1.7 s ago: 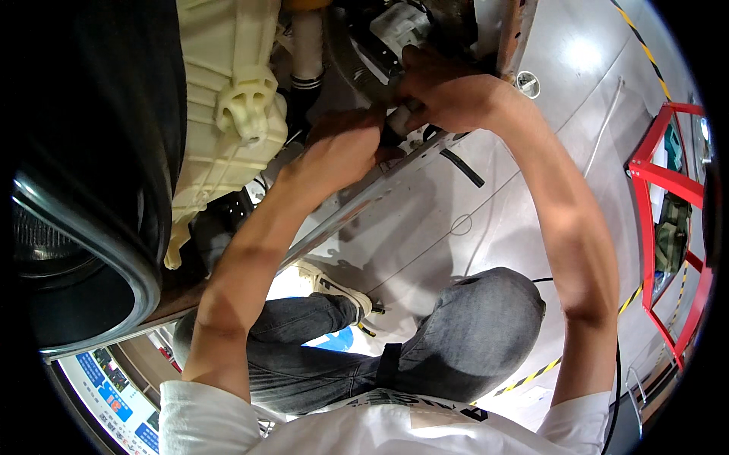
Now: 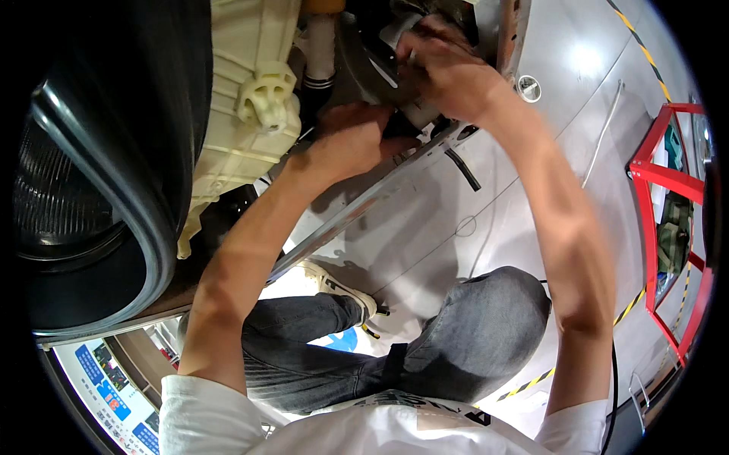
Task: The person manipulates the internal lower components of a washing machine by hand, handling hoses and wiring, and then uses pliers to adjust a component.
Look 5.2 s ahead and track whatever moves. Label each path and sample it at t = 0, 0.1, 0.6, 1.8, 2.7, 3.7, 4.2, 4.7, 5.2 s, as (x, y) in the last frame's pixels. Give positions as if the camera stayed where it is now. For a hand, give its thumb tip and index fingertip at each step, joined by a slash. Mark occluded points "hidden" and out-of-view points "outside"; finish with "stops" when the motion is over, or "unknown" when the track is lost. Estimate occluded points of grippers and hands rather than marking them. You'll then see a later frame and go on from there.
black corrugated rubber hose: (399, 125) (400, 123) (401, 122) (412, 127) (422, 128) (418, 126) (411, 124) stops
white plastic drain pump: (417, 68) (417, 62) (415, 65) (410, 72) (426, 77) (425, 74) (400, 69) (400, 69) (412, 69)
left hand: (404, 143)/(387, 120) (408, 141)/(389, 115) (414, 139)/(387, 122) (416, 143)/(394, 123) (425, 143)/(403, 119) (419, 146)/(397, 119) (419, 142)/(399, 115) (415, 144)/(395, 110) (420, 140)/(393, 110)
right hand: (414, 81)/(405, 66) (416, 64)/(427, 52) (411, 78)/(420, 73) (461, 115)/(446, 87) (416, 56)/(404, 58) (394, 83)/(388, 64) (463, 89)/(458, 63) (442, 105)/(436, 89) (426, 75)/(427, 69)

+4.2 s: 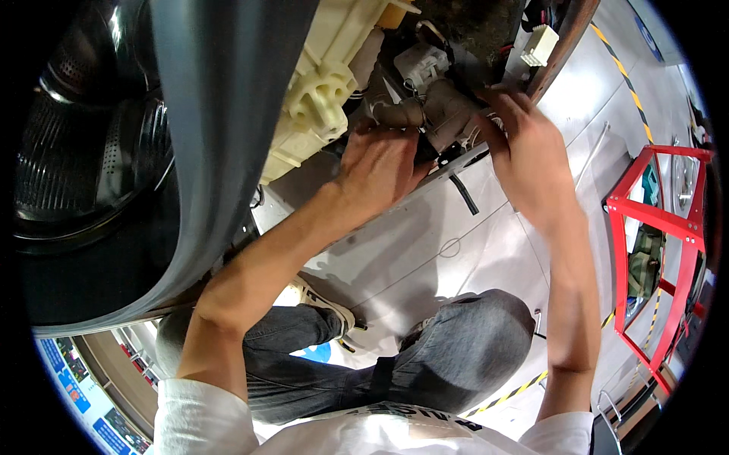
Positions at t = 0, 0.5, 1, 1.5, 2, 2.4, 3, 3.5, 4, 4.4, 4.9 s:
left hand: (430, 166)/(414, 137) (427, 167)/(412, 133) (431, 164)/(408, 132) (424, 167)/(395, 153) (428, 167)/(395, 154) (430, 166)/(392, 153) (398, 176)/(393, 147) (393, 168)/(389, 148) (403, 157)/(400, 138) (413, 173)/(403, 149) (441, 150)/(416, 143)
right hand: (486, 125)/(483, 100) (459, 135)/(455, 120) (440, 104)/(440, 98) (427, 90)/(445, 91) (427, 83)/(452, 87) (426, 81)/(444, 87) (425, 87)/(442, 87) (426, 88)/(445, 91) (442, 97)/(450, 95) (450, 94)/(450, 86) (440, 84)/(449, 80)

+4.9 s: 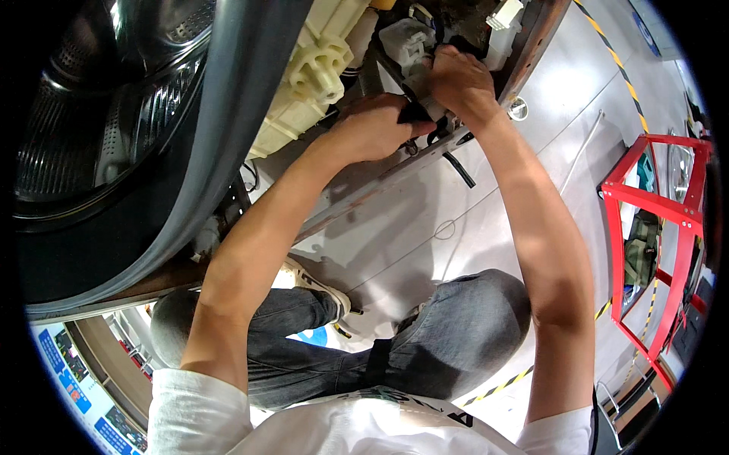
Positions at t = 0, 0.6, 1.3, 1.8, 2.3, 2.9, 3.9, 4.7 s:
black corrugated rubber hose: (413, 116) (402, 128) (415, 127) (403, 132) (413, 132) (416, 139) (381, 140) (335, 81)
white plastic drain pump: (420, 68) (415, 73) (421, 72) (413, 95) (430, 99) (455, 105) stops
left hand: (430, 127)/(406, 122) (433, 125)/(414, 125) (433, 140)/(408, 132) (420, 149)/(401, 131) (427, 144)/(408, 135) (434, 156)/(420, 134) (409, 128)/(398, 103) (401, 60)/(375, 60)
right hand: (429, 65)/(438, 62) (433, 71)/(436, 65) (424, 70)/(440, 53) (417, 84)/(433, 67) (425, 95)/(431, 70) (495, 101)/(527, 80) (508, 57)/(545, 51) outside

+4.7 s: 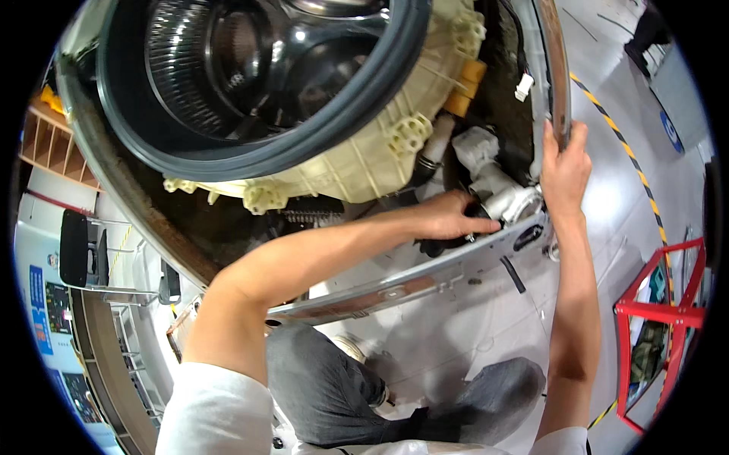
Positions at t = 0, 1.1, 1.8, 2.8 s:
black corrugated rubber hose: (456, 231) (473, 230) (478, 238) (462, 255)
left hand: (498, 225)/(471, 210) (497, 247)/(467, 222) (493, 258)/(466, 241) (367, 266)/(346, 166)
right hand: (546, 123)/(563, 128) (553, 145)/(570, 151) (555, 163)/(573, 169) (555, 190)/(569, 189)

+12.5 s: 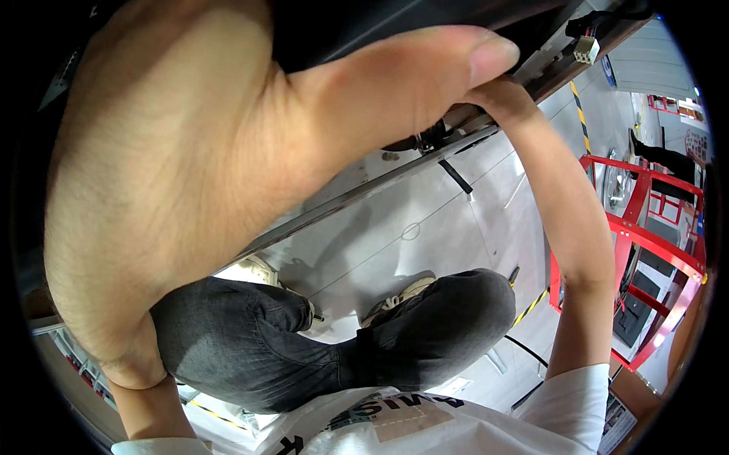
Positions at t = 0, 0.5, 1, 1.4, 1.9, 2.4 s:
white plastic drain pump: hidden hidden (450, 55) (455, 89) stops
right hand: (406, 89)/(395, 66) (396, 78)/(393, 52) (401, 107)/(408, 71) (649, 132)/(635, 112) (621, 32)/(619, 33) (601, 25)/(608, 34)

